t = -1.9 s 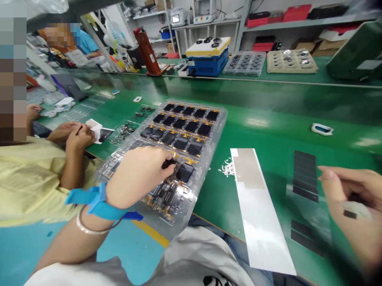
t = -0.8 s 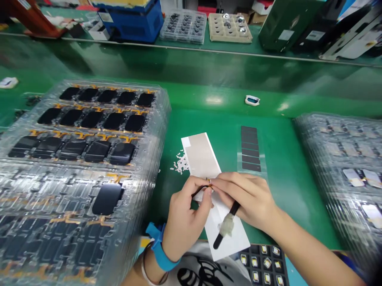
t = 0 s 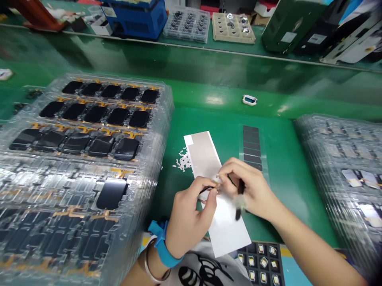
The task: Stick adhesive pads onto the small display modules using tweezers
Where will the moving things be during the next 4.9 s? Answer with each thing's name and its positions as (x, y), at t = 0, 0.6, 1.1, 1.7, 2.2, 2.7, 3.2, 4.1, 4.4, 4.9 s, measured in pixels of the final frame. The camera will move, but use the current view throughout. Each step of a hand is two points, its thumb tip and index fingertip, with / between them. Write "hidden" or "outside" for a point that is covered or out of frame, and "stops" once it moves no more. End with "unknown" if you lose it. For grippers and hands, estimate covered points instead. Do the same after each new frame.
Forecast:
black tweezers with taped grip: (240, 199) (196, 166) (227, 165) (239, 181) (238, 180) (236, 183) (235, 178) (257, 160) (258, 158) (305, 172)
small black display module with orange flex cable: (207, 191) (224, 206) (199, 191) (202, 189) (200, 188) (200, 188) (200, 186) (223, 197) (225, 196) (215, 190)
small beige adhesive pad: hidden hidden hidden hidden hidden hidden hidden (221, 172) (221, 172) (241, 176)
left hand: (213, 191)/(218, 192) (225, 208)/(232, 211) (206, 191)/(204, 190) (204, 187)/(206, 189) (202, 186)/(203, 187) (205, 185)/(203, 186) (209, 186)/(202, 187) (220, 199)/(229, 201) (220, 198)/(229, 200) (221, 190)/(221, 192)
right hand: (220, 176)/(218, 182) (195, 168)/(186, 171) (198, 171)/(204, 177) (205, 191)/(211, 192) (205, 187)/(212, 192) (205, 187)/(215, 192) (205, 183)/(215, 191) (234, 164)/(237, 164) (234, 162)/(236, 165) (269, 171)/(276, 171)

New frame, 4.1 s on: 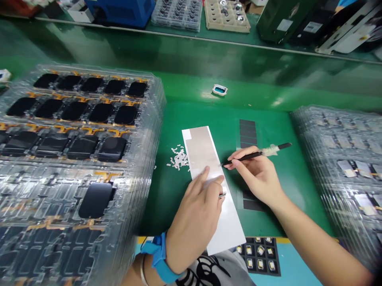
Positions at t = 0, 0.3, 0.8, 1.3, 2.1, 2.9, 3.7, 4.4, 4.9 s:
black tweezers with taped grip: (255, 155) (256, 154) (306, 166) (278, 199) (273, 197) (277, 202) (313, 195) (315, 199) (312, 198)
small black display module with orange flex cable: (221, 195) (222, 194) (212, 188) (210, 190) (208, 190) (203, 191) (224, 195) (250, 202) (249, 202)
small beige adhesive pad: (217, 169) (217, 169) (239, 173) (213, 192) (211, 192) (205, 193) (225, 198) hidden hidden
left hand: (217, 197)/(227, 199) (217, 196)/(227, 198) (218, 188)/(218, 190) (209, 184)/(212, 184) (208, 183)/(215, 186) (208, 185)/(207, 193) (224, 193)/(229, 198) (251, 205)/(257, 202) (250, 206)/(257, 201)
right hand: (231, 160)/(234, 160) (231, 158)/(233, 161) (268, 167)/(275, 167) (246, 190)/(256, 193) (242, 191)/(251, 192) (244, 194)/(256, 197) (282, 190)/(289, 190) (282, 195)/(285, 196) (281, 193)/(284, 195)

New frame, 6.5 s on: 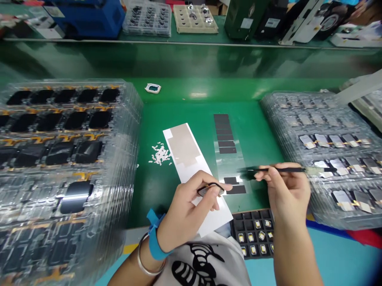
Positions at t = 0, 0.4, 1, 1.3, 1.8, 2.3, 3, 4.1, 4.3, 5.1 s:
black tweezers with taped grip: (289, 170) (295, 209) (243, 177) (242, 175) (243, 174) (243, 173) (243, 175) (244, 178) stops
small black display module with orange flex cable: (210, 190) (198, 188) (194, 172) stops
left hand: (219, 188)/(224, 192) (207, 186)/(218, 175) (195, 176)/(200, 151) stops
right hand: (268, 167)/(276, 167) (236, 201)/(262, 200) (211, 175)/(220, 172) (213, 174)/(219, 171) (212, 173)/(221, 170) (213, 173)/(220, 170) (212, 175)/(218, 170) (211, 178)/(219, 174) stops

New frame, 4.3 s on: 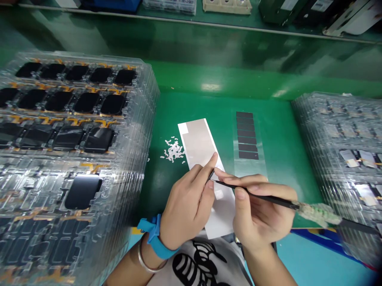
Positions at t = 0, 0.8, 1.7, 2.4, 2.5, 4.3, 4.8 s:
small black display module with orange flex cable: (83, 193) (83, 193) (83, 193) (83, 193) (83, 193) (85, 187) (84, 184)
left hand: (210, 180)/(220, 154) (211, 182)/(219, 153) (213, 181)/(222, 158) (210, 181)/(221, 157) (212, 181)/(222, 157) (98, 184)/(90, 181) (85, 182)/(83, 181)
right hand: (234, 190)/(251, 191) (235, 189)/(252, 191) (242, 190)/(259, 192) (234, 193)/(250, 194) (240, 192)/(255, 194) unknown

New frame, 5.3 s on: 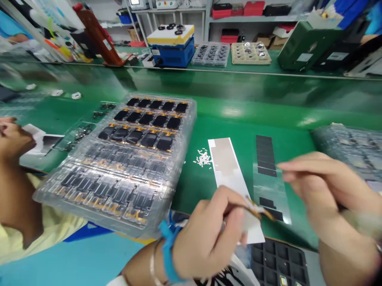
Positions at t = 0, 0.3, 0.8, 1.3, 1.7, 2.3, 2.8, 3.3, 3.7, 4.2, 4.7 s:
black tweezers with taped grip: (358, 218) (252, 193) (236, 200) (233, 195) (229, 193) (237, 160) (219, 152) (237, 190) (242, 175) (228, 155) (248, 165)
small black display module with orange flex cable: (242, 211) (215, 174) (213, 173) (212, 175) (212, 174) (218, 180) (218, 180) (212, 173) (215, 178) (215, 184) (212, 176)
left hand: (231, 206)/(241, 213) (218, 172)/(221, 175) (214, 173)/(217, 174) (216, 174)/(219, 174) (216, 176)/(220, 173) (222, 181)/(227, 182) (221, 181)/(225, 183) (216, 174)/(221, 173) (221, 179)/(226, 179) (221, 184)/(220, 184) (218, 176)/(217, 176)
right hand: (284, 168)/(268, 167) (228, 170)/(226, 170) (227, 174)/(222, 172) (226, 175)/(222, 170) (226, 173)/(221, 172) (222, 161)/(223, 165) (208, 154)/(209, 160) (228, 170)/(222, 167) (227, 164)/(223, 166) (210, 160)/(220, 162) (221, 173)/(222, 183)

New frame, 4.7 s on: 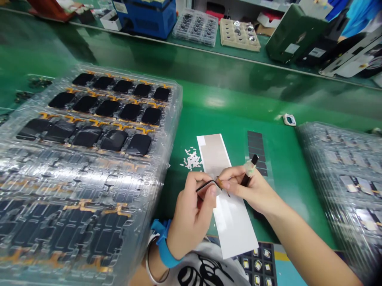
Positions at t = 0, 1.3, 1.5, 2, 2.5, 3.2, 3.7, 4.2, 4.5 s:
black tweezers with taped grip: (249, 172) (250, 180) (250, 179) (251, 178) (248, 176) (265, 162) (263, 162) (287, 159) (287, 159)
small black display module with orange flex cable: (207, 188) (207, 188) (208, 188) (208, 187) (207, 186) (215, 182) (215, 181) (213, 182) (224, 192)
small beige adhesive pad: hidden hidden hidden hidden hidden (226, 175) (226, 175) (247, 164) (245, 166)
left hand: (213, 186)/(212, 186) (210, 186)/(212, 186) (214, 187)/(213, 187) (216, 188)/(212, 186) (215, 185)/(210, 183) (216, 183)/(219, 177) (217, 183)/(220, 180) (215, 179)/(214, 178) (229, 184)/(220, 184)
right hand: (218, 185)/(217, 192) (215, 183)/(216, 189) (217, 185)/(218, 191) (218, 184)/(218, 190) (215, 184)/(216, 190) (244, 164)/(246, 165) (244, 163)/(248, 163) (271, 158)/(276, 158) (270, 158)/(274, 157)

